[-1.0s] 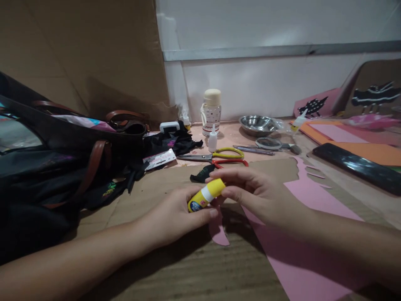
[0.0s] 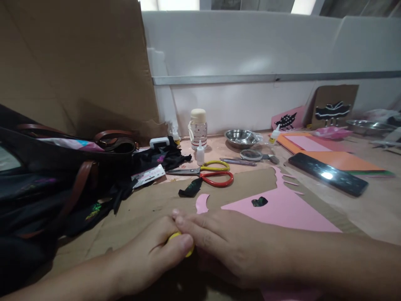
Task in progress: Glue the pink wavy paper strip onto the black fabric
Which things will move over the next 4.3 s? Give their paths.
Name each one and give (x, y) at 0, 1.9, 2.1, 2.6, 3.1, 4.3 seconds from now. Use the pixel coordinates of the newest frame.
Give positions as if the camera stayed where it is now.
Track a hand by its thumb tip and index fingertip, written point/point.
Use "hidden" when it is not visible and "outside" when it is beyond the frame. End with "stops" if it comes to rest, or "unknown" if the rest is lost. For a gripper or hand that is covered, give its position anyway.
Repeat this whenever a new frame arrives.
yellow glue stick: (178, 241) hidden (157, 166) (184, 164) (186, 162) (186, 160)
yellow glue stick cap: hidden hidden (171, 157) (178, 152) (184, 148) (185, 149)
right hand: (199, 258)/(166, 224) (200, 250)/(185, 246) (202, 251)/(180, 242) (205, 233)/(185, 221) (205, 237)/(184, 221) (229, 276)/(236, 254)

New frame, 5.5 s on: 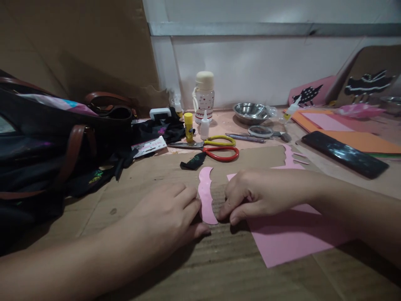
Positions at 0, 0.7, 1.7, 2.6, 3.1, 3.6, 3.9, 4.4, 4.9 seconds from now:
wavy strip, pink paper on one side and glittery black fabric on the other: (206, 196) (206, 196) (206, 196) (273, 167) (315, 182) (269, 202) (248, 197) (244, 207) (236, 206)
large pink paper sheet: (291, 226) (291, 226) (291, 226) (291, 226) (288, 210) (251, 247) (239, 252) stops
left hand: (213, 226)/(198, 215) (212, 224)/(199, 218) (212, 231)/(197, 213) (224, 240)/(226, 237) (284, 279)/(296, 245) (225, 257)/(234, 225) (230, 198)/(225, 201) (216, 201)/(210, 219) (220, 197)/(203, 215)
right hand: (229, 225)/(221, 232) (228, 223)/(215, 228) (218, 175)/(211, 170) (272, 150)/(266, 154) (336, 153)/(333, 156) (306, 176)/(304, 179) (276, 195)/(280, 199) (269, 210)/(273, 214) (251, 203)/(259, 208)

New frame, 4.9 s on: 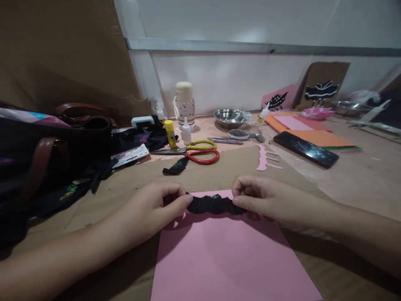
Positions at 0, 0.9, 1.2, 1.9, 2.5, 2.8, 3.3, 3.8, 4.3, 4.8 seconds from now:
wavy strip, pink paper on one side and glittery black fabric on the other: (214, 205) (212, 213) (213, 211) (213, 210) (213, 210) (212, 211) (212, 211) (213, 211) stops
left hand: (197, 197)/(183, 218) (194, 202)/(182, 219) (194, 197)/(182, 216) (191, 196)/(184, 213) (190, 197)/(184, 213) (191, 196)/(183, 213) (189, 196)/(182, 212) (188, 198)/(183, 210) (194, 197)/(204, 209) (189, 199)/(202, 208)
right hand: (227, 200)/(236, 204) (237, 207)/(221, 214) (234, 206)/(222, 214) (232, 204)/(220, 211) (232, 203)/(220, 210) (232, 203)/(221, 211) (232, 203)/(221, 213) (237, 205)/(225, 213) (239, 203)/(224, 213) (241, 206)/(221, 212)

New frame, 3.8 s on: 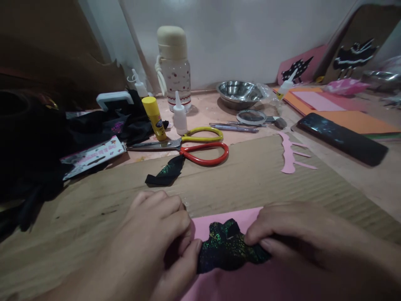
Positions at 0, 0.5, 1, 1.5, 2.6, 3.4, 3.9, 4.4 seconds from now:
left hand: (186, 231)/(179, 258) (196, 235)/(212, 251) (188, 237)/(211, 251) (186, 239)/(214, 250) (182, 241)/(212, 255) (184, 240)/(212, 253) (187, 240)/(216, 251) (185, 241)/(213, 256)
right hand: (262, 236)/(245, 252) (265, 233)/(242, 249) (267, 236)/(237, 247) (267, 236)/(237, 245) (260, 242)/(239, 249) (267, 241)/(237, 248) (266, 237)/(234, 244) (259, 260)/(237, 256)

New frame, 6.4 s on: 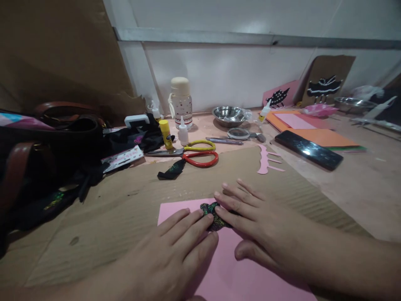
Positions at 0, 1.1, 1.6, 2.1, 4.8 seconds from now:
wavy strip, pink paper on one side and glittery black fabric on the other: (216, 222) (217, 224) (218, 230) (215, 226) (213, 216)
left hand: (210, 298)/(216, 240) (196, 250)/(211, 237) unknown
right hand: (228, 251)/(213, 210) (229, 229)/(236, 240) (234, 236)/(217, 219) (236, 233)/(236, 243) (237, 220)/(237, 190)

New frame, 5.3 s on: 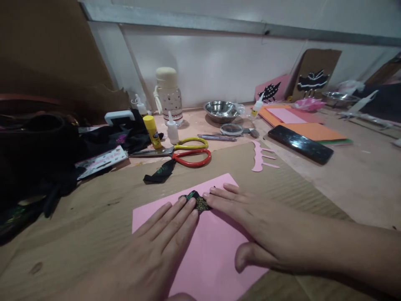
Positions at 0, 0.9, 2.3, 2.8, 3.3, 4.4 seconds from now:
wavy strip, pink paper on one side and glittery black fabric on the other: (200, 205) (198, 206) (192, 210) (206, 207) hidden (192, 205)
large pink paper sheet: (207, 247) (204, 253) (203, 238) stops
left hand: (194, 296)/(201, 220) (180, 287)/(191, 222) (159, 258)/(171, 224) unknown
right hand: (230, 273)/(204, 206) (226, 260)/(200, 209) (228, 242)/(211, 191) (232, 245)/(210, 191) (217, 265)/(187, 207) (214, 254)/(203, 226)

